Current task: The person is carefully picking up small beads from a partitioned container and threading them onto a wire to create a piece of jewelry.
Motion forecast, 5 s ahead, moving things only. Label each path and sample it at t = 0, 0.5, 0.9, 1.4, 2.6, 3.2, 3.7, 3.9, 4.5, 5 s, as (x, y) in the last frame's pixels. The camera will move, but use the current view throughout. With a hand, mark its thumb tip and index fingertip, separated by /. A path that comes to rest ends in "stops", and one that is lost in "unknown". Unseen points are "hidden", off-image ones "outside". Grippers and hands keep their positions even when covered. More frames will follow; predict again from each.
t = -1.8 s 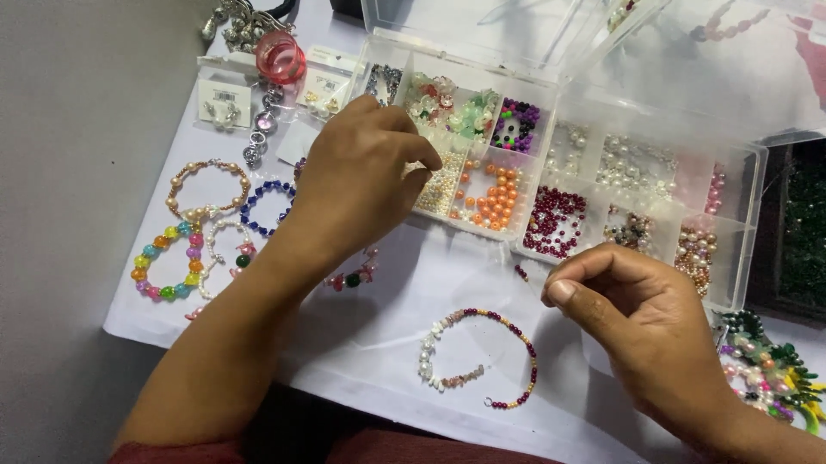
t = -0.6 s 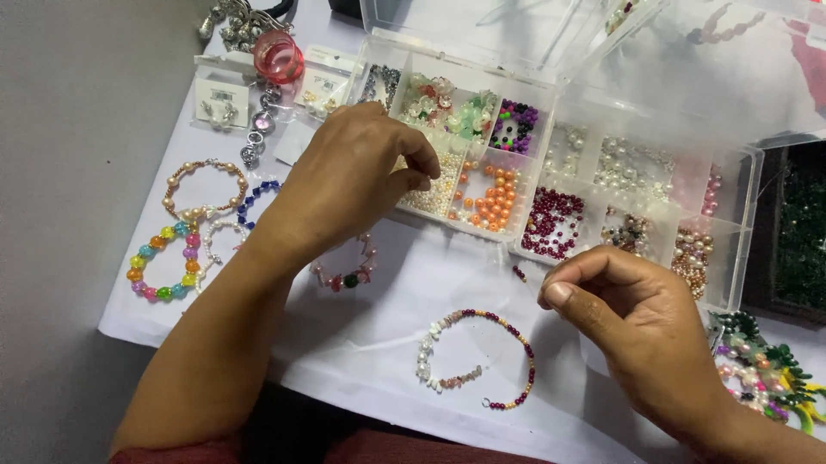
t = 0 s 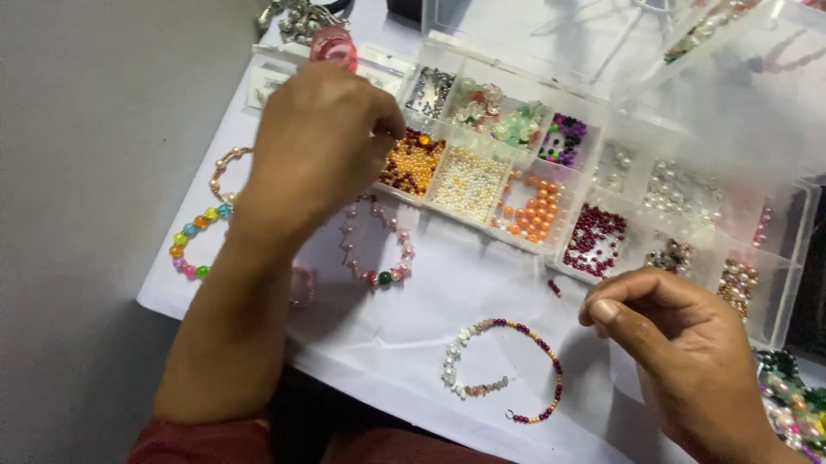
thin beading wire with maroon and gold beads: (555, 287) (556, 287) (555, 286) (558, 287) (561, 286) (580, 298) (603, 289) stops
small gold bead: hidden hidden hidden hidden hidden (575, 265) (579, 275) (583, 278) (585, 283) (598, 285)
left hand: (382, 120)/(405, 125) (388, 131)/(392, 142) (393, 140)/(400, 142) (387, 144)/(394, 150) (402, 115)/(420, 133) (574, 264)/(581, 270) (580, 275)/(585, 279) (583, 276)/(583, 288) (583, 282)/(583, 288) (591, 287)/(590, 282)
right hand: (597, 306)/(592, 313) (597, 306)/(590, 315) (593, 310)/(588, 313) (594, 310)/(587, 314) (600, 301)/(591, 308) (624, 301)/(620, 304) (619, 306)/(615, 309) (621, 306)/(617, 314) (616, 311)/(619, 321) (608, 303)/(606, 303)

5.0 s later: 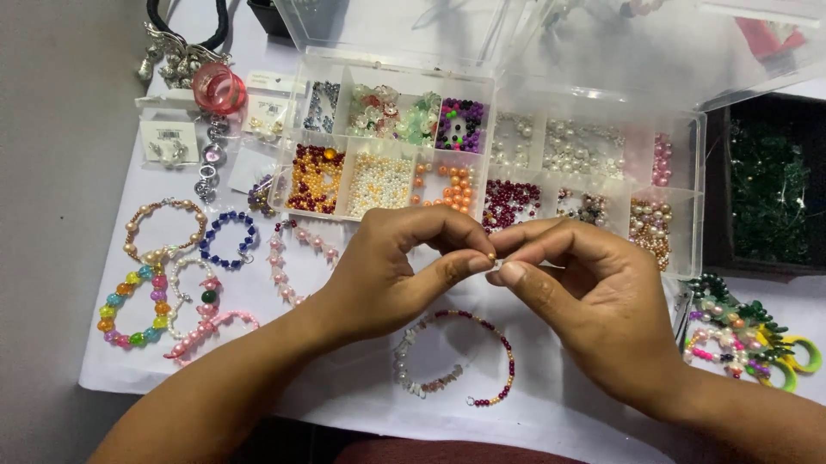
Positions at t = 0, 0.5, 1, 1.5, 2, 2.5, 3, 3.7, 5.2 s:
small gold bead: (492, 256) (489, 248) hidden hidden hidden (490, 265) (493, 270) (499, 274) hidden
left hand: (485, 261)/(486, 255) (472, 238)/(475, 248) (475, 250)/(480, 258) (476, 251)/(484, 258) (486, 267)/(488, 255) (488, 276)/(466, 255) (494, 279)/(480, 252) (503, 284)/(499, 262) (469, 269)/(485, 266)
right hand: (507, 272)/(506, 272) (526, 262)/(495, 242) (509, 271)/(508, 265) (493, 273)/(490, 259) (523, 266)/(520, 266) (524, 276)/(524, 280) (516, 276)/(516, 281) (506, 278)/(505, 280) (498, 276)/(495, 274)

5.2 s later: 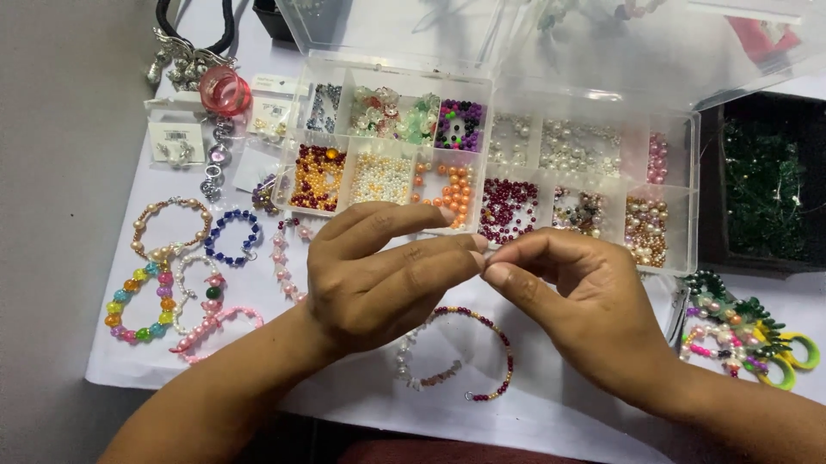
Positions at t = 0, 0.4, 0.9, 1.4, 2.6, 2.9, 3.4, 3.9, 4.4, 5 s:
thin beading wire with maroon and gold beads: (485, 262) (468, 261) stops
left hand: (459, 260)/(475, 258) (365, 162)/(370, 168) (337, 143)/(343, 160) (371, 166)/(368, 184) (380, 162)/(376, 182) (381, 168)/(379, 180) (378, 167)/(371, 169) (375, 158)/(380, 166) (377, 171)/(375, 148) (380, 169)/(382, 145)
right hand: (491, 272)/(488, 270) (504, 260)/(502, 261) (496, 268)/(496, 276) stops

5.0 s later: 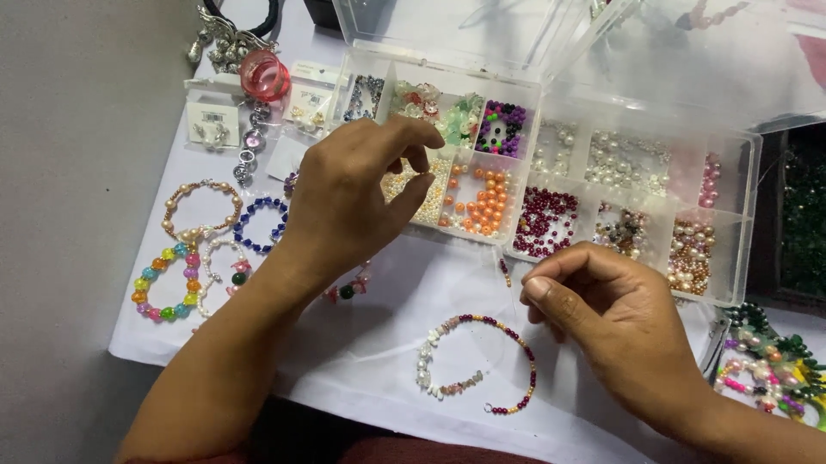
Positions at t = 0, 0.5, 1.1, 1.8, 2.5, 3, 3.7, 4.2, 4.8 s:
thin beading wire with maroon and gold beads: (505, 271) (509, 273) (517, 282) (516, 287) (517, 287) (519, 285) (516, 282) (514, 286) (512, 289)
left hand: (423, 169)/(431, 145) (508, 278)/(502, 239) (517, 283)/(509, 255) (514, 280)/(513, 264) (520, 281)/(517, 261) (505, 282)/(523, 284) (509, 263)/(522, 270) (493, 247)/(511, 274) (501, 260)/(511, 287)
right hand: (530, 286)/(533, 291) (538, 290)/(533, 297) (536, 299)/(546, 315) (535, 300)/(539, 314) (527, 290)/(529, 302) (521, 287)/(518, 286) (520, 290)/(513, 288) (516, 299)/(503, 279) (513, 309)/(506, 306)

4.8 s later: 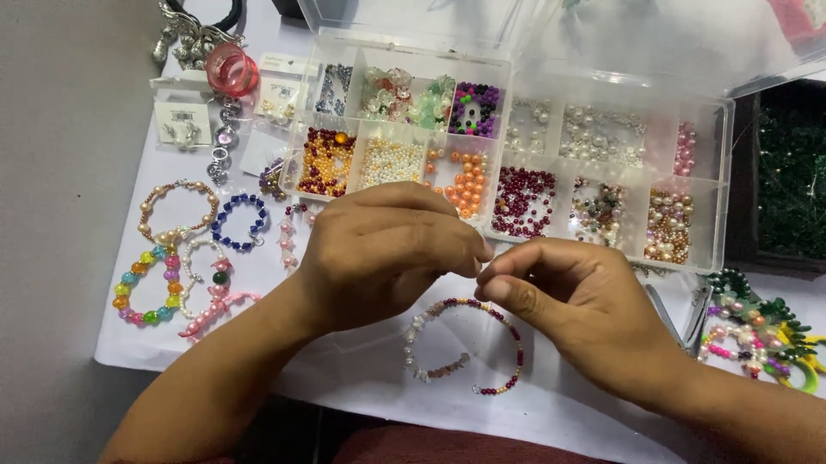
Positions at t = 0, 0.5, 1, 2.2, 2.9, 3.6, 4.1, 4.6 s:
thin beading wire with maroon and gold beads: (483, 267) (485, 258) (484, 259) (479, 255) (487, 248) (495, 241) (494, 236) (492, 235)
left hand: (464, 236)/(475, 263) (413, 261)/(416, 269) (417, 263)/(412, 280) (499, 192)/(489, 209) (522, 186)/(514, 197) (554, 193)/(561, 188) (554, 202)/(560, 201) (550, 207)/(558, 202)
right hand: (489, 288)/(483, 286) (557, 237)/(553, 245) (566, 232)/(564, 242) (609, 236)/(608, 242) (614, 233)/(611, 240) (599, 221)/(601, 225) (602, 227)/(605, 245) (595, 228)/(598, 246)

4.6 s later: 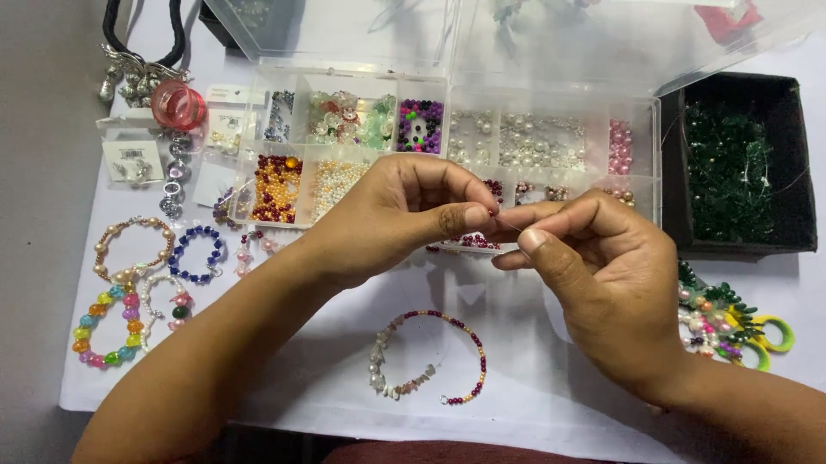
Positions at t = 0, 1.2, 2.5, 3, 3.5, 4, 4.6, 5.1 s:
thin beading wire with maroon and gold beads: (435, 249) (452, 254) (453, 256) (456, 259) (458, 261) (501, 254) (457, 260) (454, 265)
small maroon bead: (493, 214) hidden (492, 228) (497, 230) (496, 237) (496, 246) (504, 237) hidden
left hand: (485, 218)/(495, 211) (493, 220)/(487, 231) (497, 239)/(470, 189) (499, 244)/(472, 204) (501, 256)/(476, 214) (504, 270)/(477, 217) (496, 232)/(495, 202) (508, 234)/(486, 228)
right hand: (528, 235)/(535, 251) (513, 235)/(497, 221) (525, 249)/(524, 255) (524, 252)/(528, 269) (522, 256)/(524, 270) (511, 257)/(510, 262) (515, 242)/(504, 236) (507, 249)/(504, 250)

